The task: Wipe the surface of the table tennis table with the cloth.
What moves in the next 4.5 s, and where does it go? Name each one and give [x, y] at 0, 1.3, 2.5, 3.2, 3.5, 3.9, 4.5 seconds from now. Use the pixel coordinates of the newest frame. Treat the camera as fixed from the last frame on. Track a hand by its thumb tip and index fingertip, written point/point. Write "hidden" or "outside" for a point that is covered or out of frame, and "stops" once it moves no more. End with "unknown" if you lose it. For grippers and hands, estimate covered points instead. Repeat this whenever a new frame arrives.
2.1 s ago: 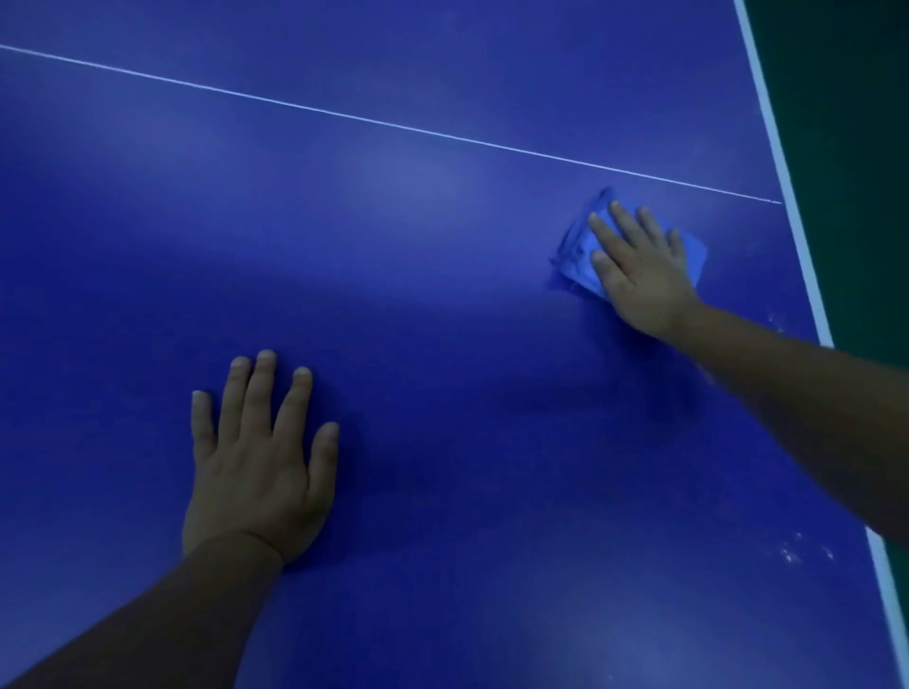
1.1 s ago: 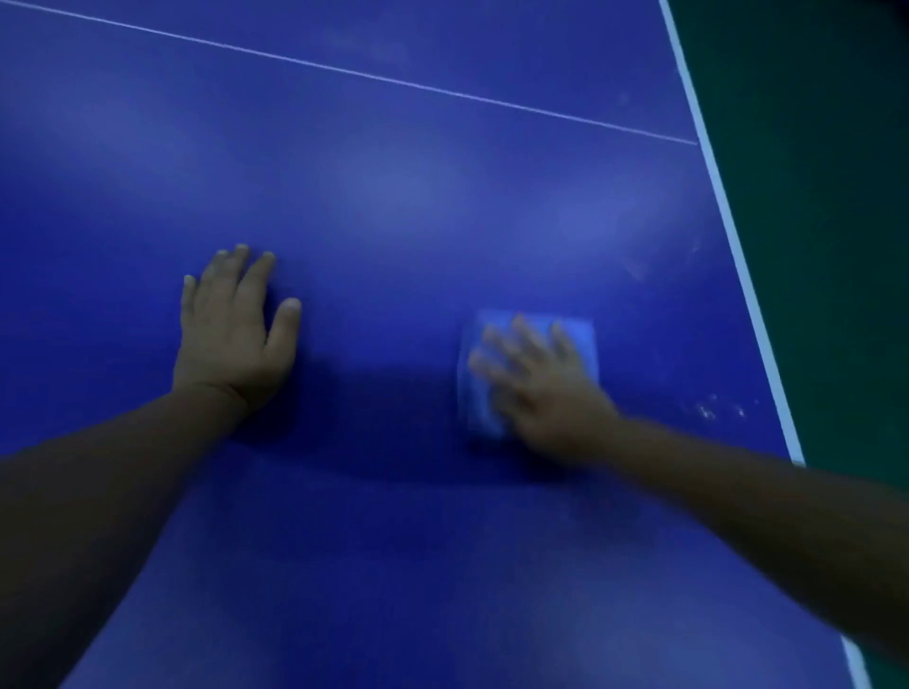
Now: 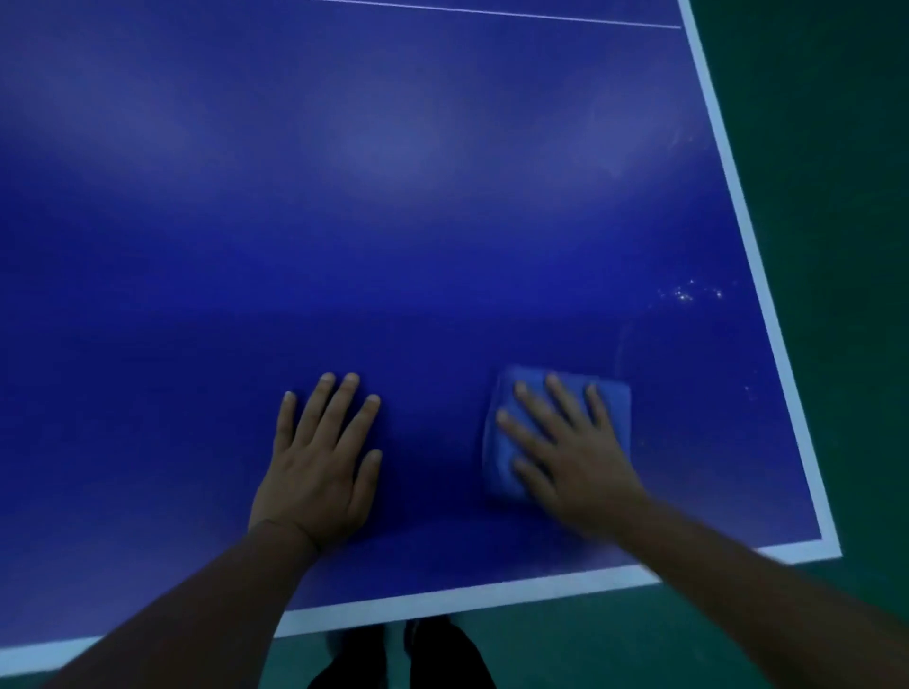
folded blue cloth: [558, 435] [462, 487] [505, 426] [505, 511] [773, 473] [780, 445] [784, 493]
left hand: [378, 445]/[367, 402] [202, 561]/[189, 499] [205, 563]/[187, 505] [390, 551]/[360, 494] [508, 521]/[474, 470] [519, 523]/[480, 472] [517, 521]/[477, 472]
right hand: [515, 453]/[500, 406] [423, 508]/[415, 458] [461, 428]/[463, 384] [462, 533]/[456, 481] [743, 449]/[762, 413] [758, 433]/[760, 396] [754, 488]/[755, 447]

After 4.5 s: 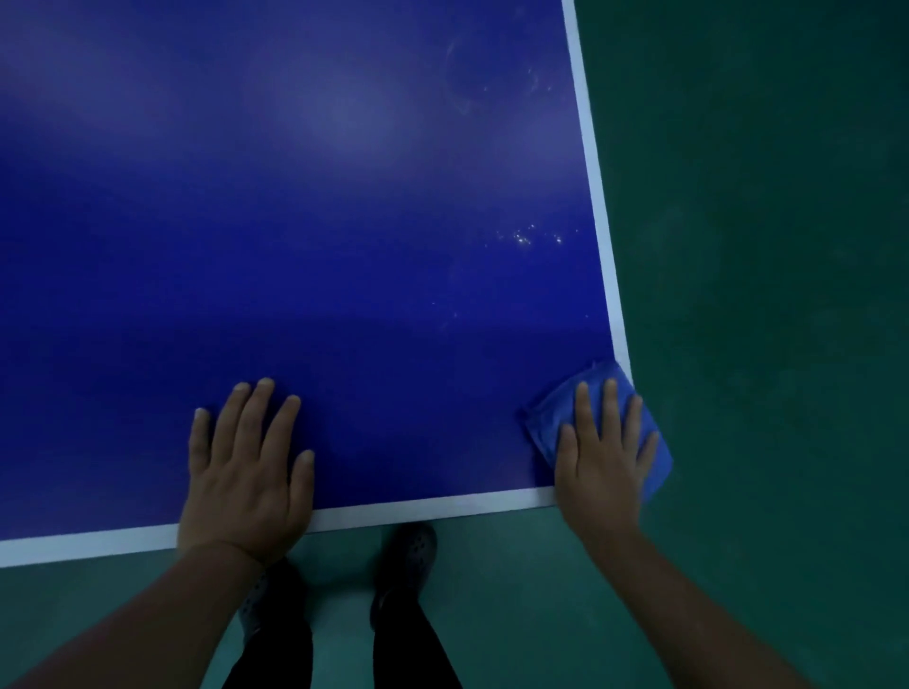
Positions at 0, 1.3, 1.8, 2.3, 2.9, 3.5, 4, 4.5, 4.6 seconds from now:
folded blue cloth: [598, 433] [576, 297] [575, 263] [596, 441] [440, 399] [256, 339] [362, 462] [571, 406] [570, 375]
left hand: [304, 449]/[282, 405] [306, 451]/[278, 404] [307, 452]/[277, 402] [307, 451]/[282, 404] [188, 462]/[175, 412] [87, 464]/[70, 416] [102, 477]/[85, 432] [331, 394]/[317, 355] [356, 360]/[340, 326]
right hand: [569, 427]/[582, 392] [549, 294]/[556, 260] [554, 261]/[563, 230] [571, 439]/[580, 402] [399, 421]/[395, 374] [207, 363]/[197, 317] [320, 488]/[318, 440] [536, 400]/[539, 363] [535, 373]/[536, 339]

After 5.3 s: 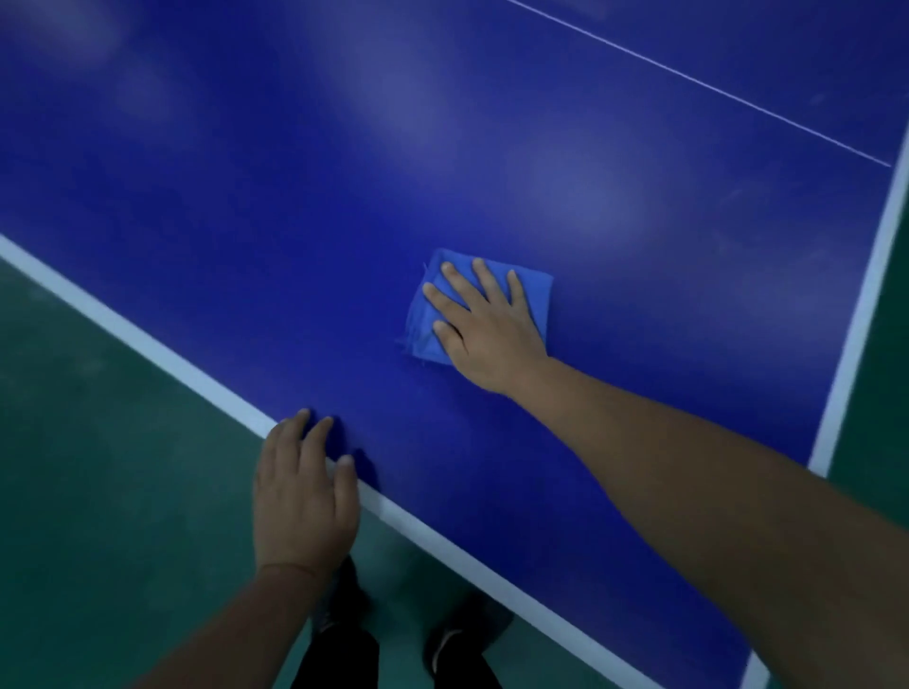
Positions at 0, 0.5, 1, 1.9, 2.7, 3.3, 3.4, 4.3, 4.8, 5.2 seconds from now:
folded blue cloth: [479, 311] [467, 321] [589, 520] [551, 395] [576, 541] [644, 498] [629, 451] [714, 570] [779, 456] [576, 319]
left hand: [341, 457]/[322, 431] [322, 463]/[315, 423] [331, 485]/[327, 443] [338, 496]/[341, 462] [351, 503]/[346, 462] [349, 499]/[347, 455] [349, 500]/[348, 454] [510, 502]/[501, 456] [567, 403]/[532, 360] [558, 387]/[516, 348]
right hand: [440, 321]/[433, 285] [433, 341]/[415, 304] [533, 541]/[539, 489] [502, 407]/[514, 360] [520, 551]/[526, 492] [597, 477]/[615, 431] [581, 420]/[612, 384] [651, 564]/[650, 509] [732, 441]/[738, 397] [534, 332]/[529, 291]

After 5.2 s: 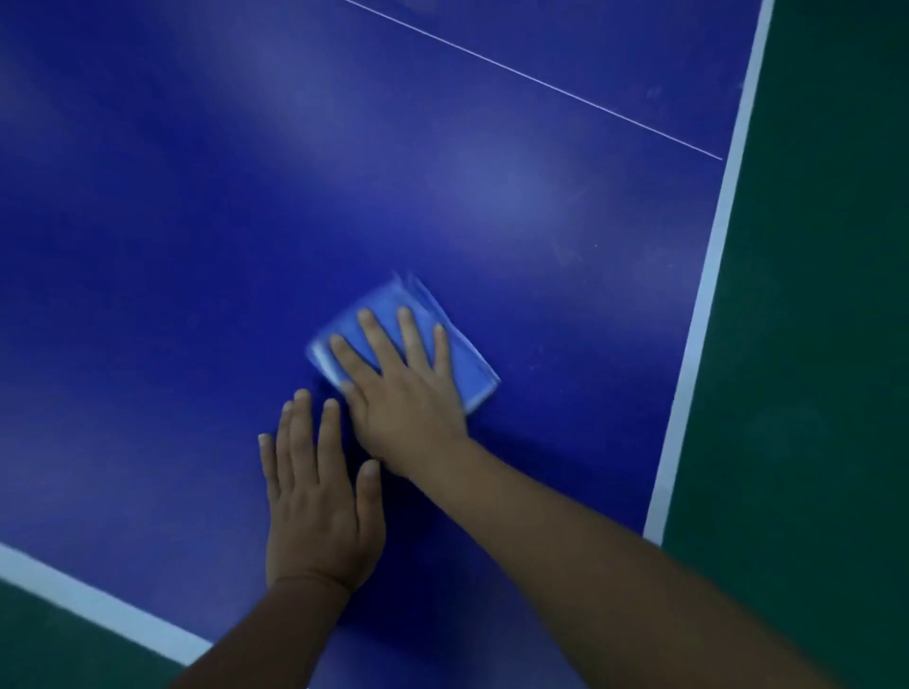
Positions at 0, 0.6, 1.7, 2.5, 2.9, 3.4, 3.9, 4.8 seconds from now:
folded blue cloth: [402, 358] [514, 445] [626, 432] [592, 636] [578, 539] [395, 354] [456, 171] [641, 276]
left hand: [366, 452]/[325, 405] [376, 456]/[347, 414] [382, 460]/[350, 410] [371, 468]/[345, 412] [363, 471]/[324, 411] [346, 464]/[308, 409] [350, 459]/[344, 418] [381, 459]/[350, 416]
right hand: [349, 383]/[346, 332] [466, 474]/[455, 422] [573, 442]/[566, 389] [543, 684]/[527, 616] [518, 553]/[514, 493] [361, 405]/[331, 371] [414, 182]/[411, 143] [599, 260]/[608, 225]

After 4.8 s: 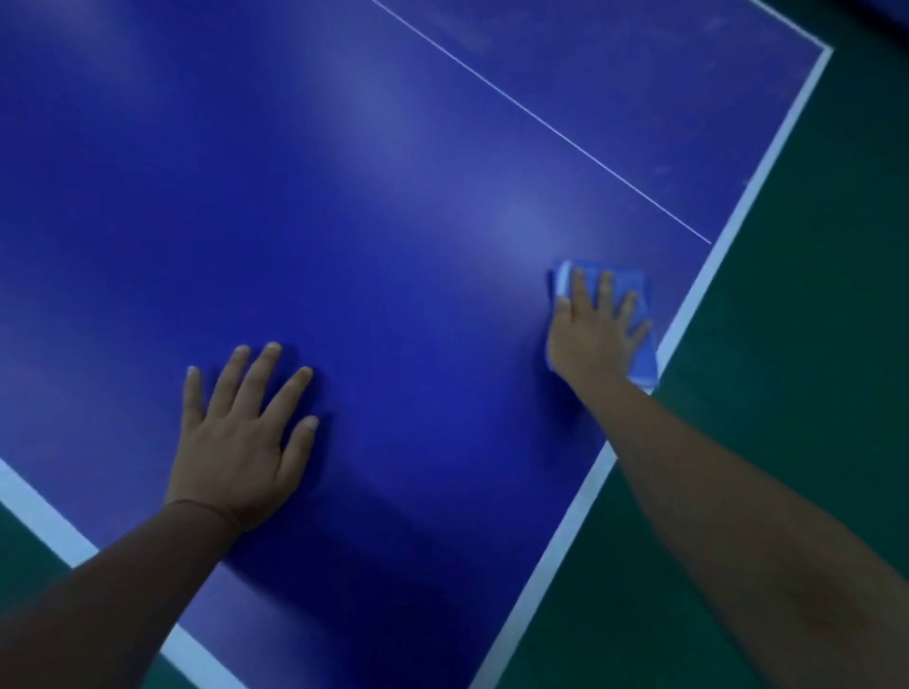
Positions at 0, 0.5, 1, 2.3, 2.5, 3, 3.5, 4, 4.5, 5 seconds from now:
folded blue cloth: [604, 324] [649, 340] [623, 346] [571, 395] [616, 365] [607, 354] [644, 342] [522, 204] [704, 227] [726, 192]
left hand: [308, 418]/[296, 376] [448, 354]/[421, 314] [442, 355]/[417, 325] [440, 353]/[414, 324] [439, 353]/[415, 323] [440, 352]/[417, 322] [440, 355]/[416, 322] [444, 343]/[411, 324] [547, 266]/[508, 254] [542, 267]/[505, 255]
right hand: [568, 299]/[585, 271] [623, 311]/[641, 286] [577, 333]/[589, 301] [537, 433]/[515, 390] [578, 387]/[561, 351] [582, 387]/[554, 357] [609, 335]/[616, 303] [487, 204]/[482, 179] [678, 210]/[684, 189] [701, 177]/[708, 156]

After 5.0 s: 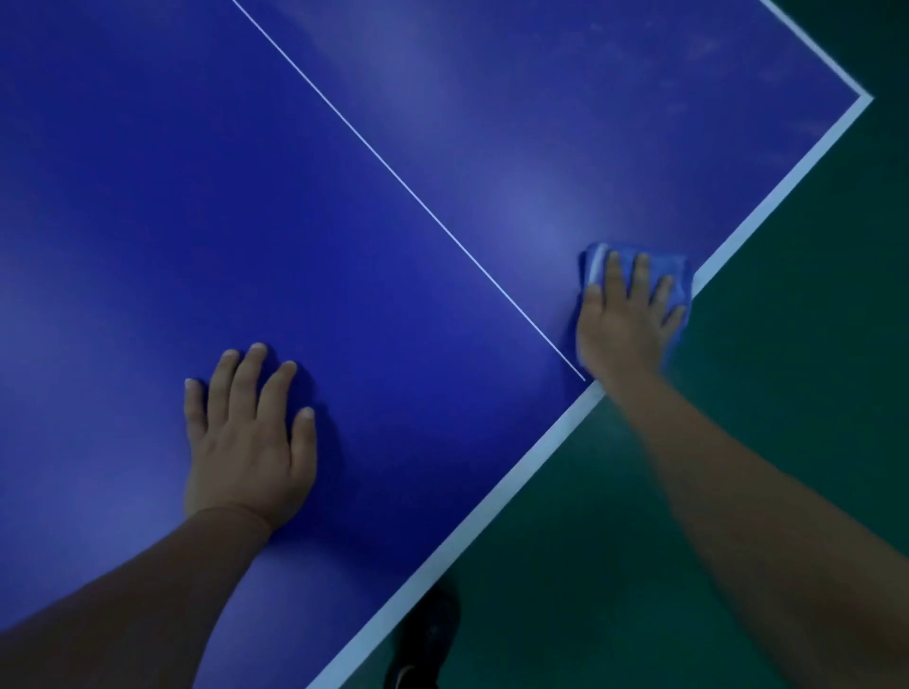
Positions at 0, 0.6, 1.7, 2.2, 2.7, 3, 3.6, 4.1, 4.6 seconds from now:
folded blue cloth: [633, 307] [544, 336] [553, 320] [611, 301] [482, 295] [545, 94] [561, 187] [510, 188] [677, 198]
left hand: [300, 408]/[280, 369] [298, 411]/[279, 372] [301, 407]/[275, 374] [443, 378]/[390, 367] stops
right hand: [601, 282]/[624, 250] [500, 333]/[499, 287] [518, 345]/[497, 306] [583, 346]/[550, 317] [479, 351]/[437, 334] [506, 88]/[503, 55] [528, 211]/[506, 175] [478, 221]/[452, 186] [633, 188]/[639, 152]

